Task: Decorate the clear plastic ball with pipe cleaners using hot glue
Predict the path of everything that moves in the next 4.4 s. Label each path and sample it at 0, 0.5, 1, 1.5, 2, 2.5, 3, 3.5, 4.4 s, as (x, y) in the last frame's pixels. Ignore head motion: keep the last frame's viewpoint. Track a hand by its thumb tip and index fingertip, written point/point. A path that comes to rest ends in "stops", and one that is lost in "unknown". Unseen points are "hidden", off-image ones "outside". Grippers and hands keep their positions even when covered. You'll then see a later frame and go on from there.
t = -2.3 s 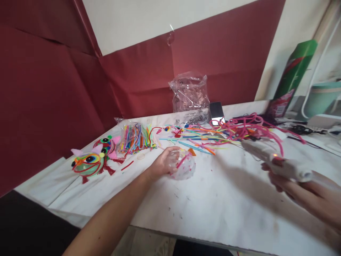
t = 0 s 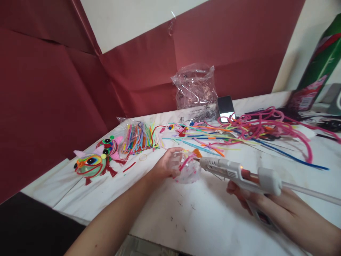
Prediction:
right hand: (252, 190)/(239, 194) (253, 191)/(239, 196) (253, 188)/(239, 194) (253, 189)/(243, 199) (250, 187)/(243, 200) (252, 185)/(244, 197) (253, 183)/(249, 199) (253, 190)/(247, 203) (256, 188)/(244, 198)

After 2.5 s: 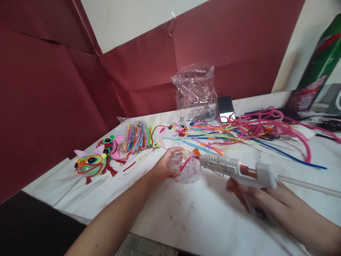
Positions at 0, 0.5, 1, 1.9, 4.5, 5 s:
white hot glue gun: (240, 173) (242, 173) (240, 177) (241, 176) (236, 183) (248, 178)
right hand: (251, 184)/(243, 196) (251, 182)/(248, 198) (252, 188)/(246, 201) (254, 186)/(243, 196) (248, 194)/(235, 200) (254, 188)/(240, 197)

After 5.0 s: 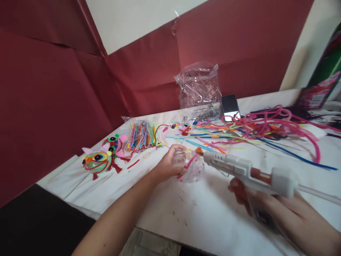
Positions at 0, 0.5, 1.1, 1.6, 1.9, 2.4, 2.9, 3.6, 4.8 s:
white hot glue gun: (249, 176) (232, 175) (231, 170) (237, 168) (245, 177) (238, 181) (238, 184) (237, 183) (239, 180)
left hand: (195, 171)/(192, 151) (197, 172)/(199, 154) (201, 170)/(198, 150) (192, 169)/(192, 151) stops
right hand: (255, 185)/(242, 195) (235, 186)/(222, 180) (235, 182)/(219, 170) (244, 177)/(227, 177) (258, 187)/(244, 196) (253, 198)/(241, 203) (251, 198)/(240, 205) (250, 193)/(240, 202) (252, 189)/(242, 201)

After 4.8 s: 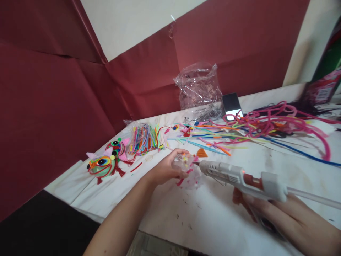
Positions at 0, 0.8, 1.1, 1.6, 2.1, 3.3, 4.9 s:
white hot glue gun: (242, 181) (243, 182) (242, 183) (243, 182) hidden (242, 181) (241, 189)
right hand: (256, 191)/(247, 203) (257, 197)/(247, 206) stops

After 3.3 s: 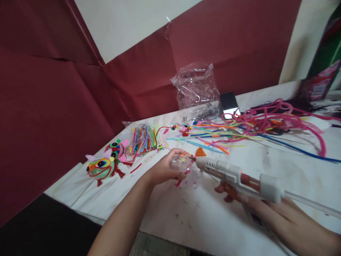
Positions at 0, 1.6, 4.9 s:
white hot glue gun: (239, 180) (238, 187) (266, 168)
left hand: (193, 177)/(193, 155) (192, 174)/(193, 153) (187, 173)/(192, 157)
right hand: (247, 191)/(232, 191) (251, 200)/(241, 206) (290, 172)/(286, 167)

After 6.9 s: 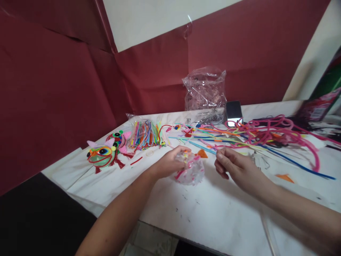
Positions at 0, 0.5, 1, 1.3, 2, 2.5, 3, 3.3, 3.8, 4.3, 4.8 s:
clear plastic ball with pink pipe cleaner: (190, 169) (190, 168) (190, 169) (190, 169) (189, 165) (198, 167) (202, 157) (202, 157) (203, 157) (202, 156) (201, 161)
left hand: (192, 167)/(199, 152) (191, 167)/(198, 152) (192, 167)/(199, 152) (197, 168)/(201, 152) (198, 161)/(195, 146) (200, 150)/(202, 151) (201, 156)/(197, 146) (207, 169)/(197, 145) (208, 169)/(197, 145) (205, 165)/(197, 146) (203, 161)/(197, 151)
right hand: (224, 151)/(230, 163) (222, 154)/(227, 163) (224, 163)/(225, 164) (220, 177)/(207, 175) (215, 171)/(208, 162) (209, 173)/(208, 152) (220, 150)/(207, 154) (221, 149)/(206, 156) (223, 148)/(206, 157) (219, 153)/(209, 155) (211, 170)/(213, 149)

